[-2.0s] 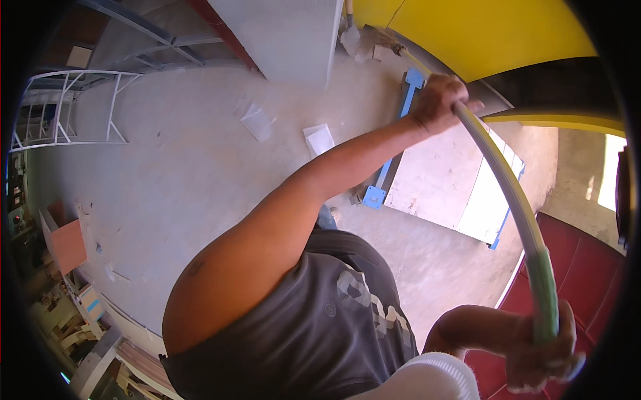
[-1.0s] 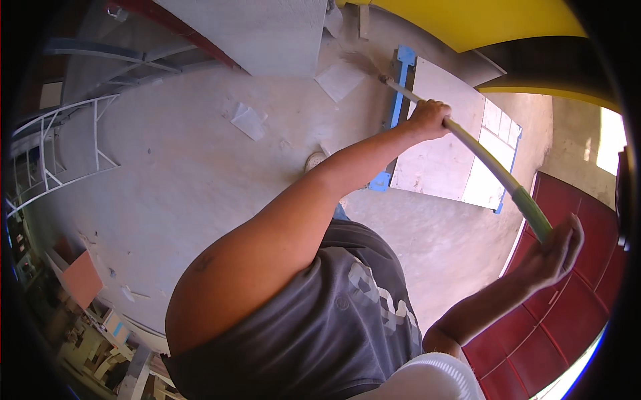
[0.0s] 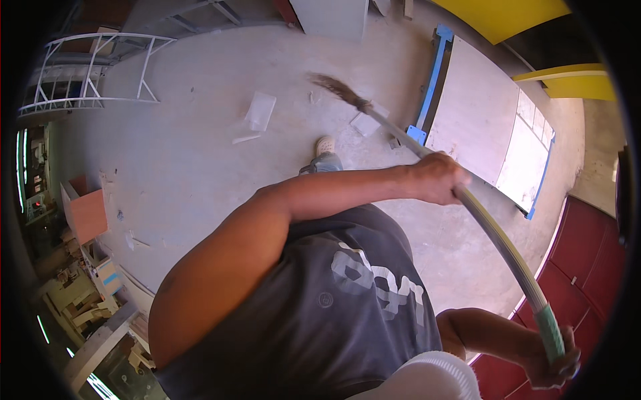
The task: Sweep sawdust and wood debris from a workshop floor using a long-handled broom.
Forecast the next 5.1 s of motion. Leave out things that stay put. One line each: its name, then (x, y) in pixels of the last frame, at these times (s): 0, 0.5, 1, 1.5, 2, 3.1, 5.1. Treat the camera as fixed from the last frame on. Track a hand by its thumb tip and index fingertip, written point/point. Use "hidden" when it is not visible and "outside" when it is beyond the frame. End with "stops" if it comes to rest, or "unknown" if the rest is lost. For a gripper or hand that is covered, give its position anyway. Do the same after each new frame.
long-handled broom with green grip: (431, 160) (351, 185) (232, 167) (371, 95) (236, 150) (288, 113) (176, 13)
translucent plastic bag: (368, 121) (330, 111) (180, 168) (243, 95) (243, 95) (204, 115) (198, 140)
left hand: (458, 199)/(451, 187) (369, 197)/(363, 190) (266, 163)/(260, 161) (431, 120)/(422, 111) (265, 140)/(257, 144) (318, 111)/(307, 116) (217, 2)/(209, 10)
right hand: (560, 370)/(570, 352) (440, 270)/(439, 265) (351, 198)/(351, 188) (543, 321)/(545, 302) (334, 152)/(320, 146) (400, 130)/(399, 128) unknown

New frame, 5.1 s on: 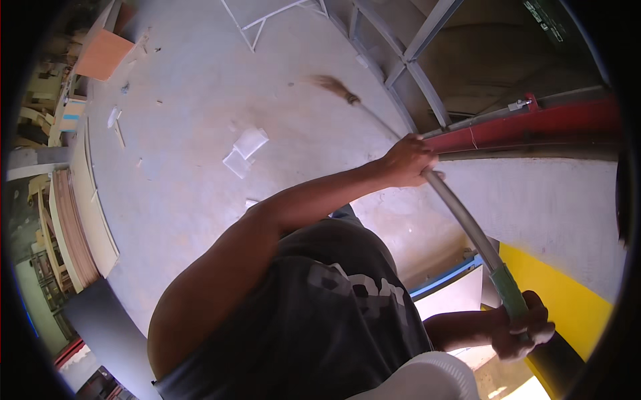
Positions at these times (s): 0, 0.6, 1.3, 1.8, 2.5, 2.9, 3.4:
long-handled broom with green grip: (414, 157) (400, 85) (334, 88) (382, 84) (329, 77) (404, 93) (285, 89)
thin clear plastic sheet: hidden (315, 31) (315, 31) (315, 31) (233, 23) (252, 27) (252, 27)
left hand: (432, 178)/(419, 170) (428, 125)/(420, 114) (351, 110)/(349, 106) (404, 115)/(398, 109) (350, 103)/(344, 99) (424, 129)/(425, 127) (297, 111)/(296, 106)
right hand: (524, 336)/(522, 327) (534, 206)/(544, 215) (414, 101)/(411, 102) (562, 219)/(558, 208) (449, 145)/(446, 136) (533, 199)/(532, 183) (362, 127)/(353, 116)

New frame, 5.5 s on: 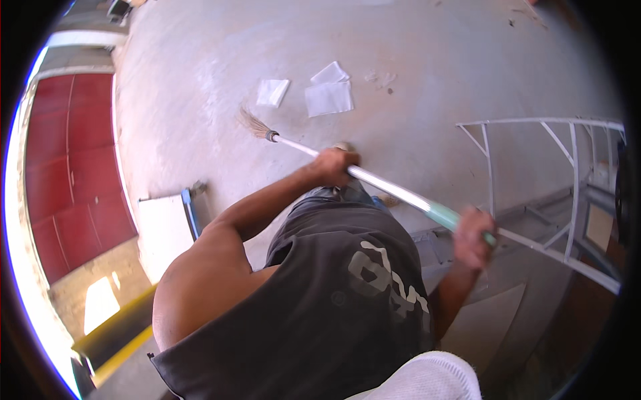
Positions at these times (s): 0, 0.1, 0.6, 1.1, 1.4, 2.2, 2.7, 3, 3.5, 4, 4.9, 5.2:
long-handled broom with green grip: (335, 163) (309, 160) (416, 92) (406, 80) (348, 104) (491, 54) (433, 87) (337, 115) (212, 201) (261, 113) (229, 137) (258, 103)
clear plastic bag: (330, 73) (330, 73) (370, 56) (459, 19) (459, 19) (459, 19) (459, 19) (459, 19) hidden hidden hidden hidden
whitish plastic bag: (272, 92) (272, 92) (345, 39) (294, 50) (241, 116) outside (378, 51) stops
translucent plastic bag: (329, 98) (329, 98) (345, 73) (315, 58) (216, 187) (216, 187) (216, 187) (216, 187) (204, 201) (218, 129) (190, 145) (203, 117)
left hand: (352, 174)/(352, 168) (320, 163)/(322, 158) (427, 107)/(434, 103) (454, 103)/(451, 95) (385, 107)/(381, 104) (510, 81)/(513, 73) (484, 104)/(470, 99) (393, 108)/(386, 104) (231, 191)/(227, 193) (317, 99)/(313, 99) (285, 114)/(274, 125) (327, 77)/(317, 84)
right hand: (469, 236)/(472, 239) (403, 192)/(406, 196) (475, 163)/(471, 164) (615, 211)/(603, 209) (564, 108)/(559, 116) unknown

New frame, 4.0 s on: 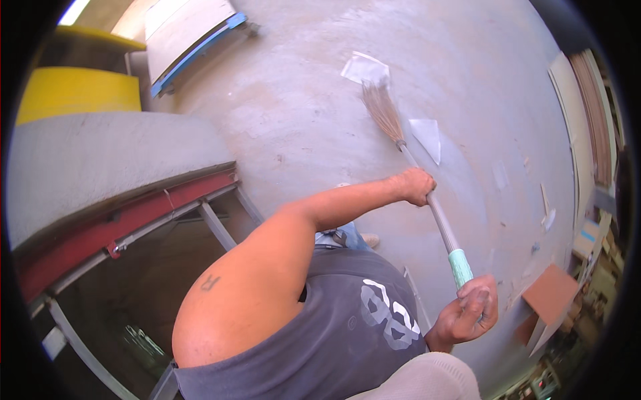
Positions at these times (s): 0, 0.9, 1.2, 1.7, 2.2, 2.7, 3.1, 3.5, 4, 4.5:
long-handled broom with green grip: (423, 180) (415, 192) (454, 233) (415, 175) (356, 124) (478, 228) (445, 231) (428, 265) (472, 316) (414, 313)
whitish plastic bag: (427, 138) (427, 138) (427, 138) (427, 138) (427, 138) (427, 138) (427, 138) (427, 138) (503, 266) (499, 334)
translucent plastic bag: (365, 69) (377, 87) (436, 138) (506, 200) (506, 200) (528, 200) (502, 172) stops
left hand: (425, 201)/(423, 192) (426, 213)/(411, 199) (461, 254)/(454, 240) (432, 194)/(418, 185) (358, 127)/(356, 121) (469, 238)/(470, 231) (437, 239)/(433, 227) (410, 260)/(410, 253) (460, 310)/(463, 301) (392, 293)/(397, 290)
right hand: (484, 289)/(464, 300) (427, 378)/(453, 364) (443, 399)/(462, 393) (432, 385)/(449, 386) (369, 218)/(375, 209) (444, 314)/(453, 310) (450, 360)/(458, 357) (437, 353)/(441, 351) (429, 393)/(435, 393) (432, 373)/(436, 370)

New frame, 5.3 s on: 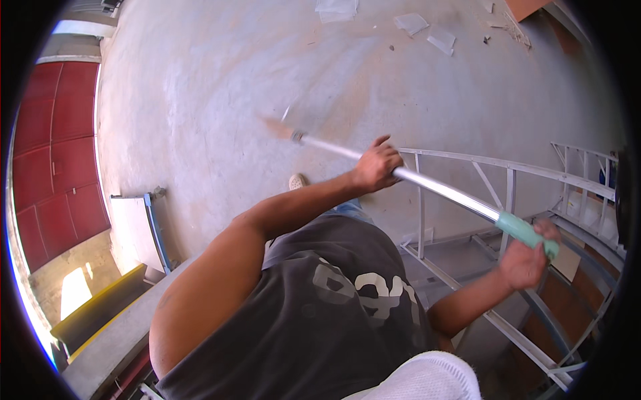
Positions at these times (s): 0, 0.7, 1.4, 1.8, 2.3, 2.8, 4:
long-handled broom with green grip: (381, 165) (448, 106) (240, 123) (340, 27) (270, 55) (304, 73) (423, 14)
whitish plastic bag: (411, 23) (454, 29) outside outside hidden hidden hidden
left hand: (397, 178)/(399, 167) (462, 127)/(455, 115) (261, 133)/(258, 129) (382, 49)/(379, 46) (304, 86)/(304, 74) (322, 107)/(327, 100) (440, 51)/(434, 48)
right hand: (541, 246)/(544, 236) (486, 261)/(497, 260) (279, 122)/(285, 120) (296, 59)/(300, 52) (426, 20)/(428, 30) (378, 31)/(374, 29) (485, 34)/(489, 46)

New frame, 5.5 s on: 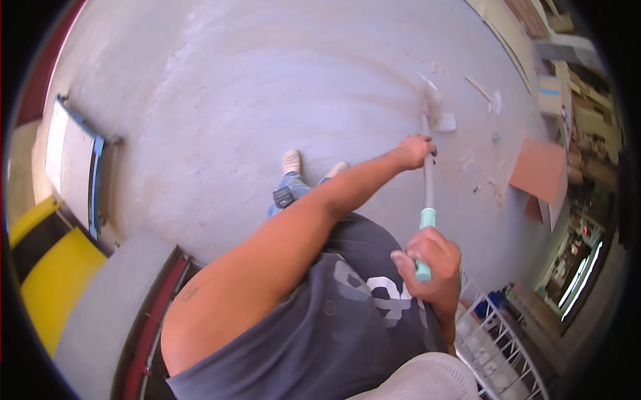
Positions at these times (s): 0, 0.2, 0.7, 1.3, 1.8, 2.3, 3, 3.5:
long-handled broom with green grip: (428, 150) (405, 129) (324, 142) (514, 174) (231, 3) (373, 53) outside (330, 8)
translucent plastic bag: (442, 121) (502, 183) (502, 183) (502, 183) hidden hidden hidden hidden
left hand: (425, 159)/(428, 153) (388, 135)/(402, 134) (286, 126)/(276, 129) (479, 167)/(479, 159) (225, 19)/(217, 21) (380, 94)/(380, 87) (349, 4)/outside (340, 39)/(331, 36)
right hand: (400, 250)/(417, 254) (428, 336)/(454, 324) (436, 205)/(433, 201) (513, 271)/(515, 278) (306, 34)/(316, 28) (415, 48)/(422, 49) (493, 66)/(495, 51) (389, 15)/(394, 13)

